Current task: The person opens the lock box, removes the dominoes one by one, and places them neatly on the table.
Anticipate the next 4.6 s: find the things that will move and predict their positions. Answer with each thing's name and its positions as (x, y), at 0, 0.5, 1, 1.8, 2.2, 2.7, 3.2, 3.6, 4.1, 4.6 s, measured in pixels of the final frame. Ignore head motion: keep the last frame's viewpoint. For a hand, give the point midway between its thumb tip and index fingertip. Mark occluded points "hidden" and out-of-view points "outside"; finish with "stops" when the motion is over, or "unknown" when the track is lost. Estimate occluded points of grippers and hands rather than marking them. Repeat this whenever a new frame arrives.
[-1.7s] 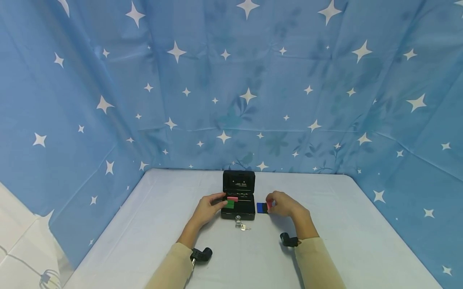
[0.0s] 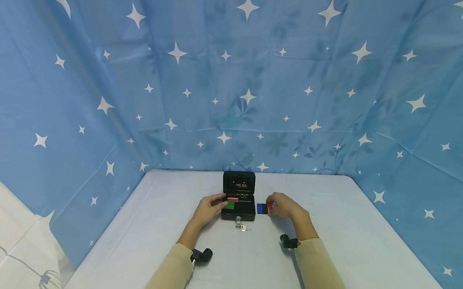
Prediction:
right hand: (271, 211) (271, 211) (270, 206) (262, 200) (260, 199) (254, 200) (248, 200) (245, 201) (242, 201) (240, 202)

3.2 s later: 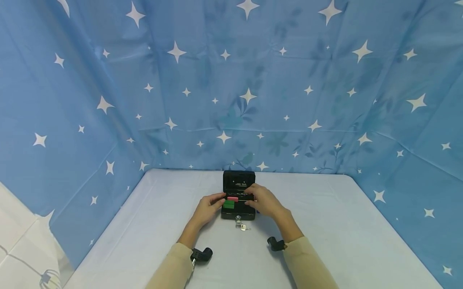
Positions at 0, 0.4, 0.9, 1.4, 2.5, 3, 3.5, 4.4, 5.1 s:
right hand: (248, 199) (245, 200) (242, 201) (240, 202) (236, 202) (240, 204) (241, 206) stops

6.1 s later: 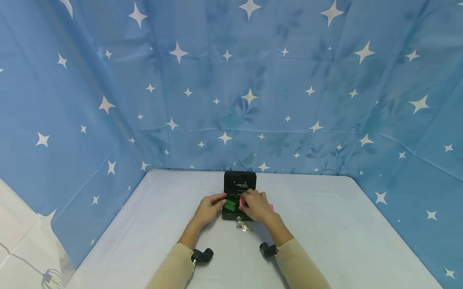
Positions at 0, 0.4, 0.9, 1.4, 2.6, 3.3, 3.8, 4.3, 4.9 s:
pink domino: (242, 203) (243, 201) (245, 200) (248, 199) (253, 199) (257, 199) (259, 201) (261, 202) (263, 203)
right hand: (244, 206) (244, 202) (246, 203) (249, 202) (254, 201) (258, 202) (260, 204) (263, 205) (266, 207)

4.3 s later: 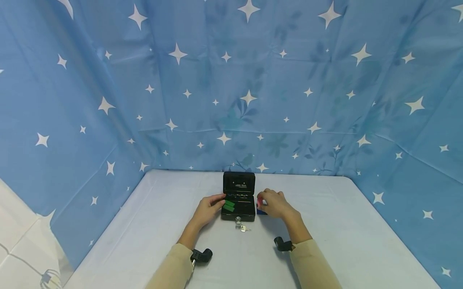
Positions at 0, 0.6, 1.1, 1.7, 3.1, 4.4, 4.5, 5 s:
pink domino: (260, 202) (262, 204) (266, 204) (270, 206) (275, 206) stops
right hand: (262, 205) (265, 208) (268, 209) (272, 208) (276, 210) stops

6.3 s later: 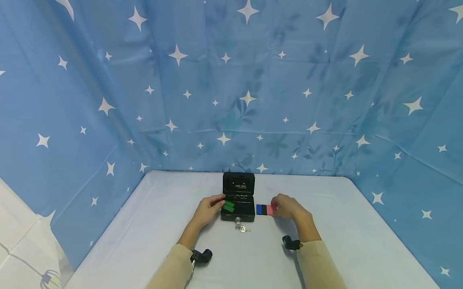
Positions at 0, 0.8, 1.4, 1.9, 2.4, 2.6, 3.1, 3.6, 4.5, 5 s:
right hand: (275, 213) (267, 205) (258, 202) (253, 202) (246, 203) (244, 204) (240, 205) (238, 208) (235, 208) (233, 208)

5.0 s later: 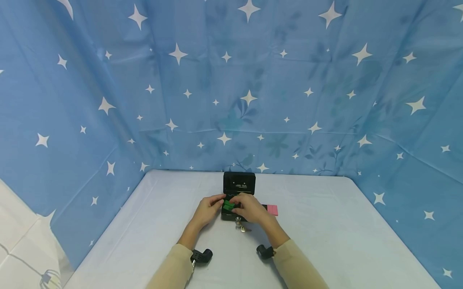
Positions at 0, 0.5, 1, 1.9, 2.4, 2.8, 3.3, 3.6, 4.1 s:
green domino: (229, 208) (228, 208) (231, 209) (231, 209) (233, 208) (235, 206) (239, 199) (241, 201) (245, 201)
right hand: (234, 208) (232, 209) (232, 210) (233, 210) (235, 211) (235, 208) (240, 201) (242, 201) (246, 202)

